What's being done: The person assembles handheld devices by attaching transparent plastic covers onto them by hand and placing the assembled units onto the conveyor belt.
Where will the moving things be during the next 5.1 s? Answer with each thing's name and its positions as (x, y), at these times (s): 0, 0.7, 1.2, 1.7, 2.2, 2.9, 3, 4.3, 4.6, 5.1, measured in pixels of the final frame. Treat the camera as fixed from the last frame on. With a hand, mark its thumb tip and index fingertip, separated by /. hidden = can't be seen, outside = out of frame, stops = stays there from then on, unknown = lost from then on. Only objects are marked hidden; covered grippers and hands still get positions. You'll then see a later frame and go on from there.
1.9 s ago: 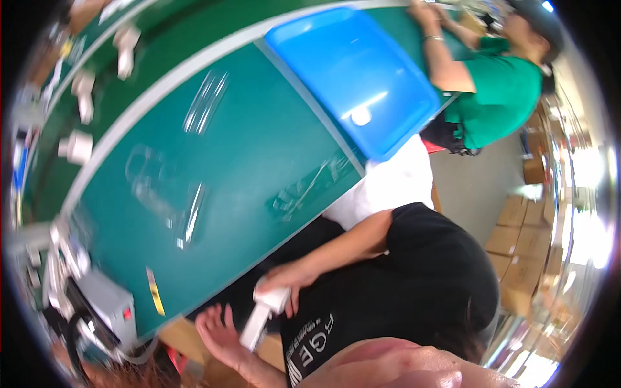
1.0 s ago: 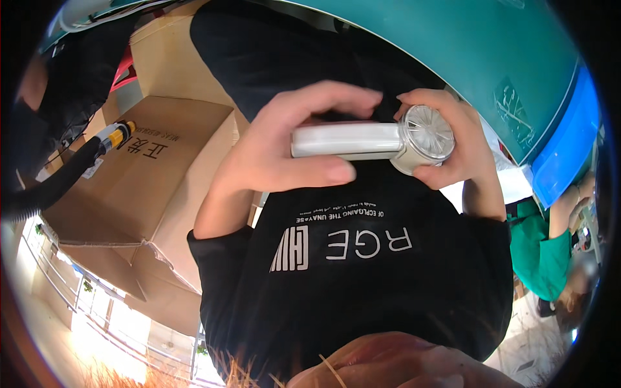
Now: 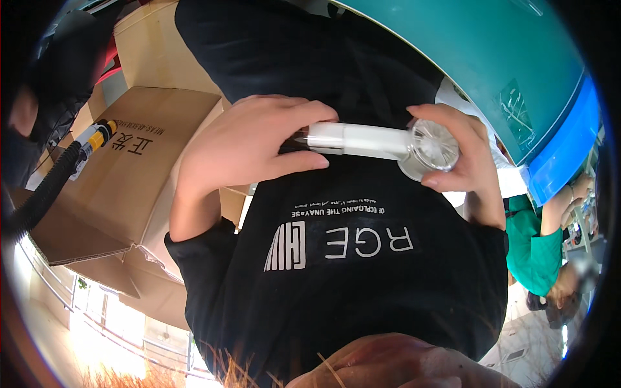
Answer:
white handheld fan: (388, 145) (372, 102) (354, 125) (357, 150) (367, 131) (445, 168) (496, 185) hidden hidden hidden
transparent plastic cover: (310, 139) (224, 123) (244, 177) (390, 165) (353, 129) (491, 185) hidden hidden hidden hidden
transparent plastic cover: outside outside outside outside outside outside outside (172, 111) (151, 108) (147, 93)
left hand: (320, 161)/(330, 121) (178, 195)/(188, 119) (161, 275)/(192, 217) (176, 302)/(267, 57) (344, 165)/(339, 117) (395, 201)/(393, 142) (443, 194)/(456, 106) (165, 93)/(152, 96) (153, 92)/(137, 98) (130, 99)/(130, 69)
right hand: (420, 182)/(417, 112) (437, 97)/(384, 91) (400, 77)/(352, 103) (402, 89)/(334, 114) (374, 143)/(356, 104) (426, 207)/(410, 127) (475, 223)/(482, 136) unknown

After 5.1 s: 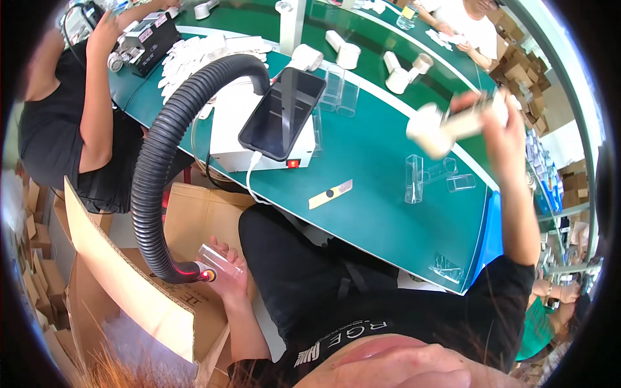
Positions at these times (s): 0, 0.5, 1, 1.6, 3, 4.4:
white handheld fan: (454, 124) (417, 243) (363, 288) (224, 274) (320, 288) (351, 302)
transparent plastic cover: (220, 262) (205, 263) (271, 272) (274, 255) (309, 290) (336, 304)
left hand: (199, 257)/(210, 236) (212, 249)/(198, 247) (263, 252)/(268, 249) (276, 241)/(277, 243) (319, 313)/(280, 257) (348, 320)/(331, 304)
right hand: (478, 110)/(470, 100) (418, 257)/(423, 237) (387, 309)/(378, 275) (233, 290)/(221, 266) (340, 281)/(315, 269) (362, 301)/(350, 287)

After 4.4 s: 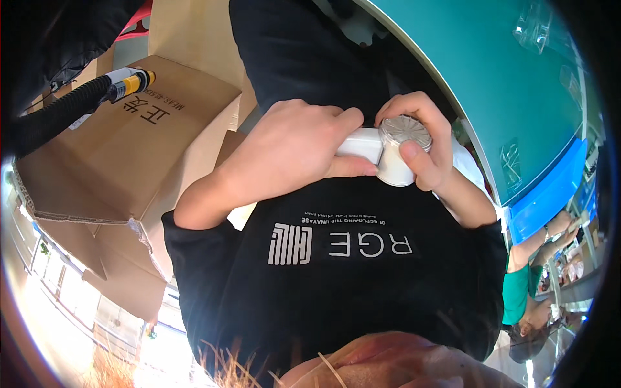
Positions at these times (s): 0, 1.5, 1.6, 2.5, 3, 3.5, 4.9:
white handheld fan: hidden hidden hidden (517, 117) (520, 136) (522, 141) (197, 71)
transparent plastic cover: (533, 24) (533, 24) (533, 24) (348, 81) (202, 41) (175, 59) (284, 45)

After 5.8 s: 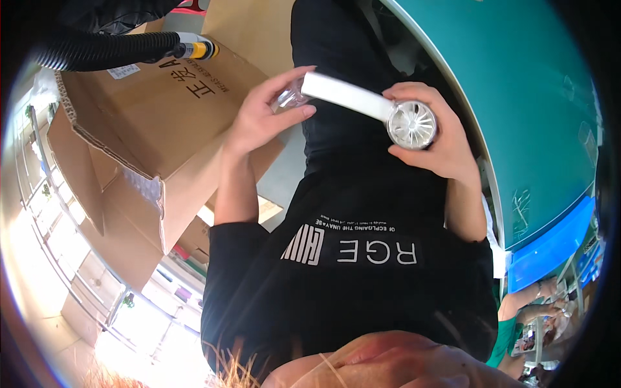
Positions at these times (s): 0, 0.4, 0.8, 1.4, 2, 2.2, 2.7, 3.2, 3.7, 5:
white handheld fan: (374, 107) (363, 144) (373, 146) (403, 190) (540, 233) hidden hidden hidden hidden hidden
transparent plastic cover: (291, 97) (339, 148) (358, 141) (391, 183) (525, 210) hidden hidden hidden hidden hidden
transparent plastic cover: (586, 104) (586, 104) (586, 104) (586, 104) (586, 104) (586, 104) (586, 104) (586, 104) (586, 104) (243, 48)
left hand: (313, 115)/(311, 71) (325, 187)/(346, 64) (269, 128)/(317, 41) (406, 200)/(400, 179) (527, 167)/(533, 105) (524, 89)/(517, 68) (514, 81)/(508, 71) (502, 76)/(502, 64) (497, 69)/(495, 62) (220, 40)/(239, 30)
right hand: (395, 148)/(395, 96) (407, 158)/(369, 119) (406, 171)/(395, 125) (425, 196)/(424, 158) (563, 286)/(586, 220) unknown

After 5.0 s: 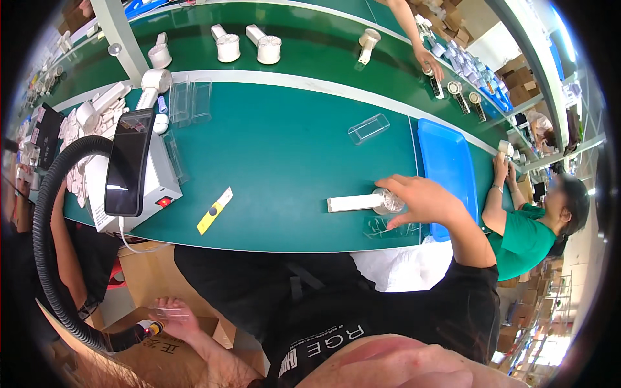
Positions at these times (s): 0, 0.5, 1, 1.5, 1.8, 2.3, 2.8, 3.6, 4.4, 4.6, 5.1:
white handheld fan: (369, 202) (360, 236) (254, 304) (177, 316) (173, 317) (208, 305) (257, 306) (270, 304) (281, 301) (280, 301) (304, 302)
transparent plastic cover: (169, 311) (155, 316) (159, 318) (185, 295) (201, 282) (208, 307) (220, 330) (254, 310) (258, 309) (258, 309) (277, 316)
left hand: (152, 312)/(158, 301) (154, 301)/(152, 306) (160, 307)/(151, 312) (211, 289)/(203, 280) (206, 288)/(197, 280) (221, 295)/(211, 288) (244, 341)/(219, 311) (230, 318)/(234, 275) (244, 302)/(254, 297) (252, 308)/(249, 289) (283, 328)/(268, 304)
right hand: (390, 225)/(381, 185) (387, 250)/(369, 214) (276, 305)/(260, 293) (182, 306)/(187, 304) (190, 326)/(176, 305) (241, 302)/(219, 290) (294, 301)/(275, 295) (298, 279)/(271, 283) (295, 287)/(278, 279) (304, 298)/(280, 278) (313, 298)/(292, 280)

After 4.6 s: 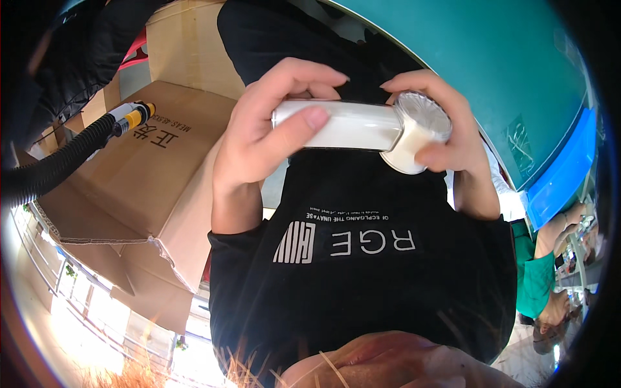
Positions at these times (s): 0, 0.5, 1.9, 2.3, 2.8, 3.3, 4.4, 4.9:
white handheld fan: (369, 128) (397, 149) hidden hidden hidden hidden hidden hidden
transparent plastic cover: (335, 126) (356, 154) hidden hidden hidden hidden hidden hidden
transparent plastic cover: hidden hidden hidden hidden hidden (324, 49) (178, 80) (179, 82)
left hand: (325, 120)/(333, 81) (347, 175)/(354, 125) (486, 5)/outside (481, 1)/(460, 1) outside (354, 75)/outside (185, 62)/(172, 68) (177, 69)/(175, 69)
right hand: (412, 151)/(390, 94) (413, 156)/(420, 113) unknown

